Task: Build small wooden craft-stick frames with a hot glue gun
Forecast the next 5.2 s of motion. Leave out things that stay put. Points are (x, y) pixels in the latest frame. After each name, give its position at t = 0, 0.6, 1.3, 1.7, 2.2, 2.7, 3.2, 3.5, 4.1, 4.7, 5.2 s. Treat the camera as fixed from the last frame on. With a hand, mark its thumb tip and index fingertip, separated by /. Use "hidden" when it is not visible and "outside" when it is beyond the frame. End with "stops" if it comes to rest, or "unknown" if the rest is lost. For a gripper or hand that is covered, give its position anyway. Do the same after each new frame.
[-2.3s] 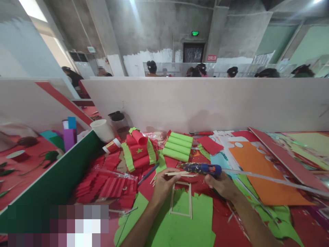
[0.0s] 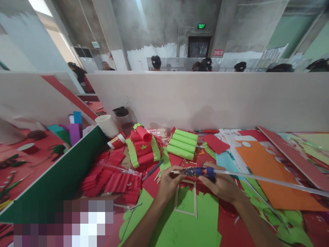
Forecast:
blue hot glue gun: (202, 172) (204, 171) (206, 170) (207, 170) (206, 170) (208, 168) (207, 168) (208, 167) (210, 167) stops
right hand: (200, 177)/(200, 175) (202, 177)/(201, 174) (204, 174)/(206, 176) (205, 174)/(206, 175) (204, 174)/(206, 176) (207, 172)/(207, 174) (206, 173)/(206, 175) (208, 172)/(207, 174) (208, 171)/(209, 176) stops

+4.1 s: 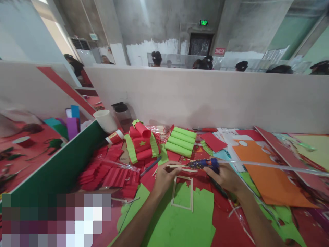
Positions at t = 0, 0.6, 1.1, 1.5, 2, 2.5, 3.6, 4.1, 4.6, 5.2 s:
blue hot glue gun: (207, 164) (208, 164) (208, 163) (209, 163) (211, 160) (212, 164) (217, 156) stops
right hand: (205, 168)/(206, 172) (206, 167)/(207, 172) (206, 166)/(206, 171) (208, 165)/(207, 170) (209, 164)/(213, 172) (212, 167)/(219, 177) (219, 162)/(222, 159) (202, 168)/(199, 155) (206, 178)/(204, 177) (196, 171)/(193, 169)

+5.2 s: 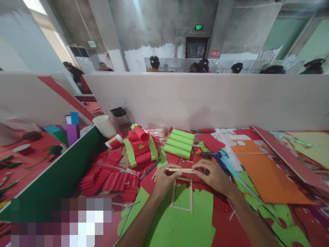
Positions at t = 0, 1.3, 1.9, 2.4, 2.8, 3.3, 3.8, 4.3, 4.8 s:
wooden craft stick: (180, 169) (188, 165) (185, 167) (186, 168) stops
left hand: (183, 173)/(181, 170) (171, 170)/(175, 173) (171, 169)/(174, 170) stops
right hand: (195, 172)/(192, 170) (200, 166)/(199, 168) (197, 166)/(195, 168) (198, 168)/(197, 171) (199, 169)/(197, 171) (200, 170)/(198, 173) stops

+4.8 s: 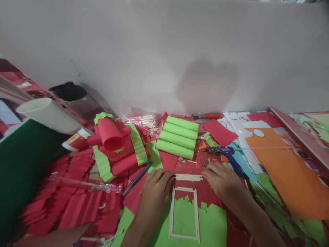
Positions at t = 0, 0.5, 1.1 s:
right hand: (208, 174)/(207, 179) (223, 161)/(222, 161) (213, 176)/(207, 172)

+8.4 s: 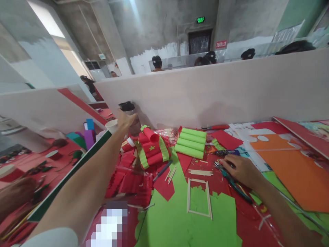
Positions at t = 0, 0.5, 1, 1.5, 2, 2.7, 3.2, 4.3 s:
right hand: (222, 162)/(224, 166) (221, 162)/(223, 167) (217, 168)/(216, 170) (214, 169)/(214, 174) (213, 169)/(214, 173) (214, 178)/(216, 175) (215, 177)/(216, 176) (216, 175)/(217, 175)

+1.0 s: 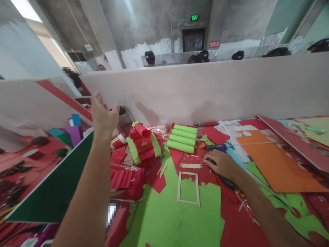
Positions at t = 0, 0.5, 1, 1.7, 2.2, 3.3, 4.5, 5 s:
left hand: (119, 105)/(101, 92) (176, 160)/(179, 163) (177, 163)/(180, 165) (174, 163)/(179, 166) (175, 162)/(178, 166) (175, 162)/(179, 165) (174, 162)/(177, 165) (179, 164)/(181, 165)
right hand: (205, 160)/(205, 163) (203, 162)/(203, 166) (203, 162)/(203, 166) (203, 170)/(205, 167) (204, 169)/(205, 168) (204, 167)/(206, 168) (206, 158)/(206, 160) (203, 163)/(203, 165)

